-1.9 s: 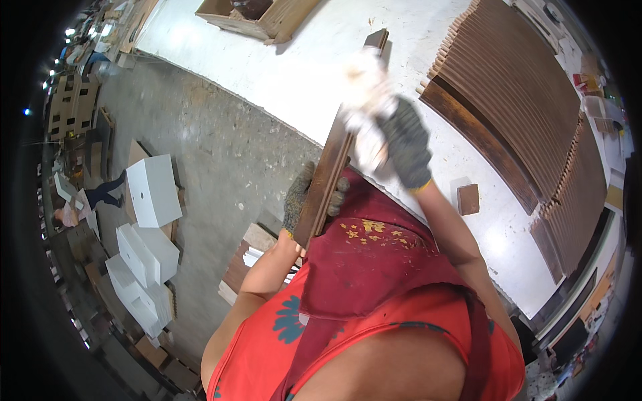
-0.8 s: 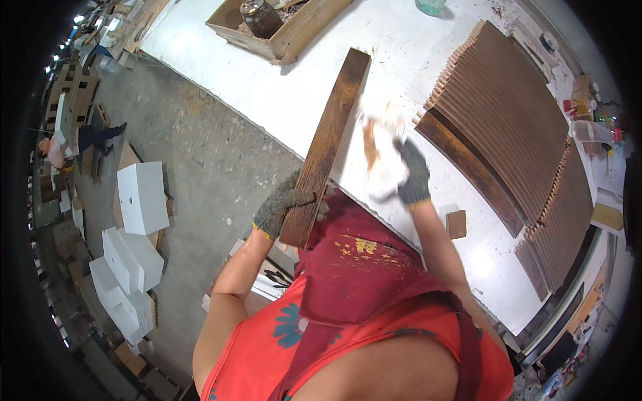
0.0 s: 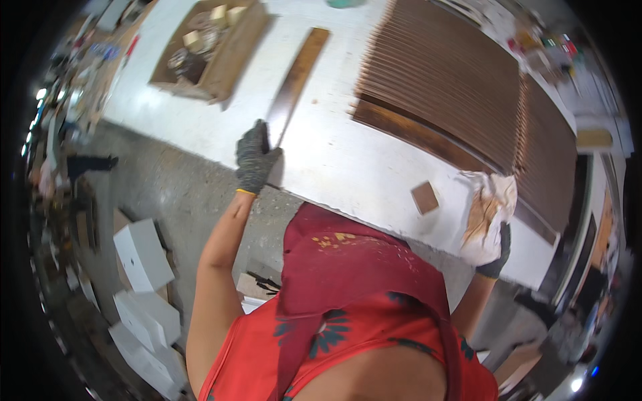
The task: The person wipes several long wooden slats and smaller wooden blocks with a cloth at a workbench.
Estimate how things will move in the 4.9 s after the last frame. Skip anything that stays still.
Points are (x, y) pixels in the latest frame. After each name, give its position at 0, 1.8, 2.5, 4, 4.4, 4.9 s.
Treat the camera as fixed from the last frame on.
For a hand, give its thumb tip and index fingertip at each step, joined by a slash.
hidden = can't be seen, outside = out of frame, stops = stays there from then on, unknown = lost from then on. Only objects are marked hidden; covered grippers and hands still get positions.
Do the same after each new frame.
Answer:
long stained wooden slat: (421, 135) (436, 168) (440, 221) (451, 233) (458, 220) (457, 215)
stained white cloth: (487, 214) (509, 234) (488, 217) (507, 221) (444, 250) (515, 192)
left hand: (277, 151)/(262, 124) (359, 171)/(376, 140) (380, 237)/(400, 195) (404, 229)/(422, 213) (401, 226)/(411, 218) (406, 207)/(413, 213)
right hand: (499, 226)/(496, 212) (489, 233)/(503, 228) (450, 221)/(452, 210) (480, 220)/(482, 209) (399, 277)/(399, 258) (497, 191)/(499, 182)

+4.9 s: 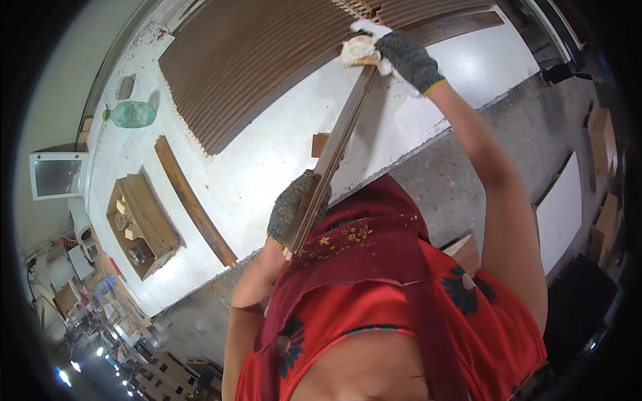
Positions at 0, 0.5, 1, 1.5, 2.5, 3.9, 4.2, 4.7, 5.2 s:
long stained wooden slat: (335, 145) (330, 137) (333, 114) (312, 151) (157, 166) (163, 153) (174, 155) (162, 155) (178, 159)
stained white cloth: (365, 48) (366, 38) (286, 163) (388, 48) (410, 84) stops
small brown sanding block: (321, 145) (321, 145) (321, 145) (321, 145) (326, 145) (40, 249) (44, 247) (36, 170) (51, 123)
left hand: (306, 185)/(325, 175) (301, 180)/(322, 172) (296, 202)/(306, 188) (266, 188)/(314, 188) (227, 204)/(205, 162) (195, 154)/(177, 145) (203, 152)/(181, 149) (194, 156)/(177, 146) (204, 169)/(186, 157)
right hand: (382, 56)/(374, 49) (369, 46)/(359, 36) (311, 175)/(294, 165) (409, 60)/(409, 53) (340, 157)/(332, 123) (82, 218)/(34, 172) (89, 214)/(48, 225) (79, 143)/(51, 122) (87, 96)/(68, 79)

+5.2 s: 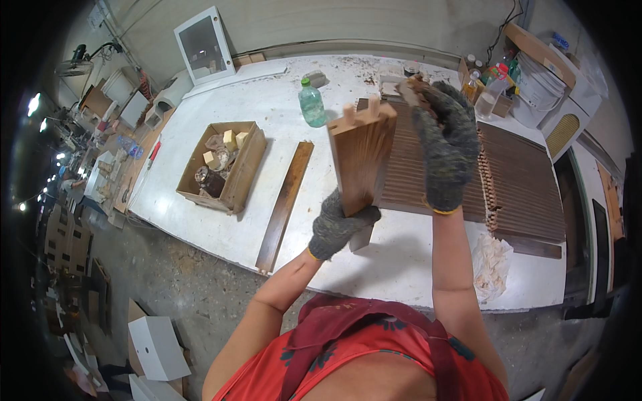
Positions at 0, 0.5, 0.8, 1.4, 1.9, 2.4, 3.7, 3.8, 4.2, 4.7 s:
long stained wooden slat: (361, 185) (322, 202) (333, 203) (329, 206) (340, 227) (340, 183) (328, 162) (341, 167) (354, 166) (336, 178)
small brown sanding block: (416, 95) (350, 136) (328, 135) (351, 106) (291, 194) (349, 104) (383, 177) (380, 132) (356, 112) (370, 244)
left hand: (371, 209)/(364, 190) (321, 178)/(349, 189) (339, 187)/(354, 197) (335, 196)/(354, 204) (361, 203)/(347, 174) (326, 173)/(322, 161) (316, 151)/(310, 138) (330, 151)/(321, 134) (335, 153)/(330, 134) (315, 144)/(303, 126)
right hand: (419, 112)/(427, 90) (366, 173)/(375, 120) (344, 166)/(352, 120) (365, 131)/(367, 97) (335, 225)/(333, 161) (361, 141)/(369, 91) (395, 199)/(399, 173) (389, 159)/(394, 126) (365, 120)/(370, 91) (372, 261)/(368, 246)

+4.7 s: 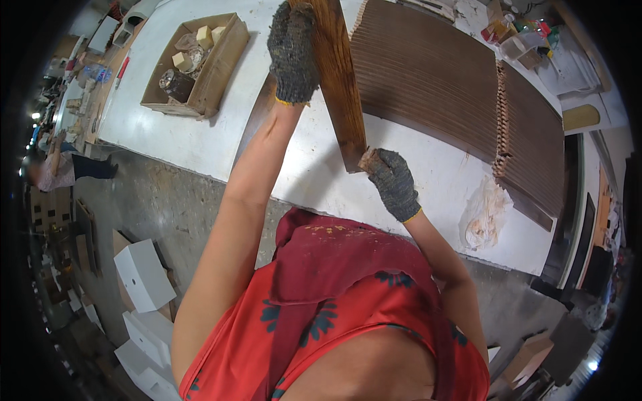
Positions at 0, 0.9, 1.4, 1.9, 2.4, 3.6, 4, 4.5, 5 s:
long stained wooden slat: (336, 75) (357, 96) (395, 119) (397, 122) (397, 119) (378, 98) (368, 97) (361, 99) (346, 106)
small brown sanding block: (369, 160) (417, 185) (425, 202) (415, 203) (421, 200) (425, 173) (402, 182) (383, 174) (413, 204)
left hand: (312, 32)/(298, 10) (325, 27)/(327, 25) (393, 100)/(395, 99) (398, 123)/(408, 127) (401, 125)/(409, 128) (373, 95)/(392, 98) (369, 105)/(387, 98) (361, 113)/(375, 110) (349, 119)/(369, 117)
right hand: (366, 179)/(365, 161) (400, 190)/(410, 188) (400, 207)/(414, 200) (414, 225)/(416, 205) (426, 224)/(418, 209) (396, 198)/(412, 179) (385, 212)/(387, 196) (375, 204)/(374, 190) (431, 194)/(413, 197)

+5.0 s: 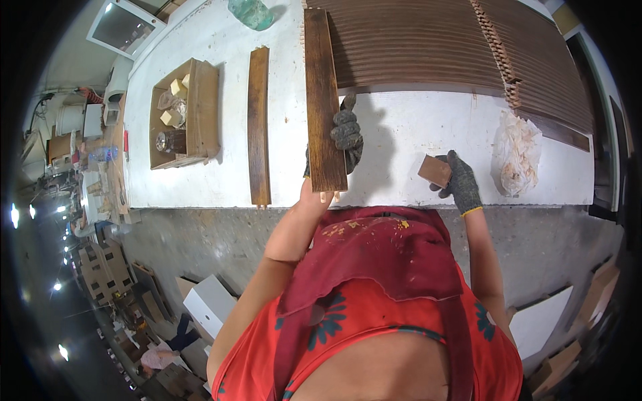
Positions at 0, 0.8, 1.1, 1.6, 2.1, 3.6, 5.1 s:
long stained wooden slat: (322, 98) (313, 99) (323, 139) (334, 133) (324, 136) (324, 154) (337, 129)
stained white cloth: (518, 153) (519, 140) (347, 91) (357, 35) (358, 36) (364, 54) (408, 18)
left hand: (331, 110)/(350, 100) (285, 119)/(329, 113) (300, 140)/(335, 140) (297, 160)/(333, 160) (293, 153)/(329, 149) (295, 157)/(326, 154) (327, 161)/(330, 144)
right hand: (452, 152)/(436, 161) (517, 150)/(523, 145) (387, 151)/(378, 126) (372, 45)/(369, 35) (372, 47)/(368, 37) (388, 69)/(382, 60) (423, 17)/(417, 4)

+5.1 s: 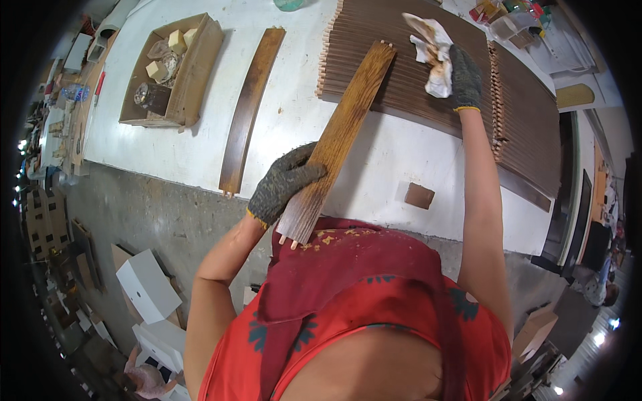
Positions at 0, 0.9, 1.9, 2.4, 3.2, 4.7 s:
long stained wooden slat: (338, 138) (334, 136) (324, 168) (350, 134) (322, 142) (251, 101)
stained white cloth: (433, 55) (300, 211) (302, 263) (293, 207) (369, 41) (489, 189)
left hand: (322, 168)/(323, 150) (305, 158)/(315, 146) (313, 166)/(317, 143) (316, 170)/(328, 162) (298, 208)/(309, 192) (239, 149)/(219, 126)
right hand: (445, 58)/(444, 45) (320, 255)/(305, 242) (343, 271)/(326, 261) (322, 220)/(311, 212) (383, 38)/(380, 37) (494, 176)/(505, 170)

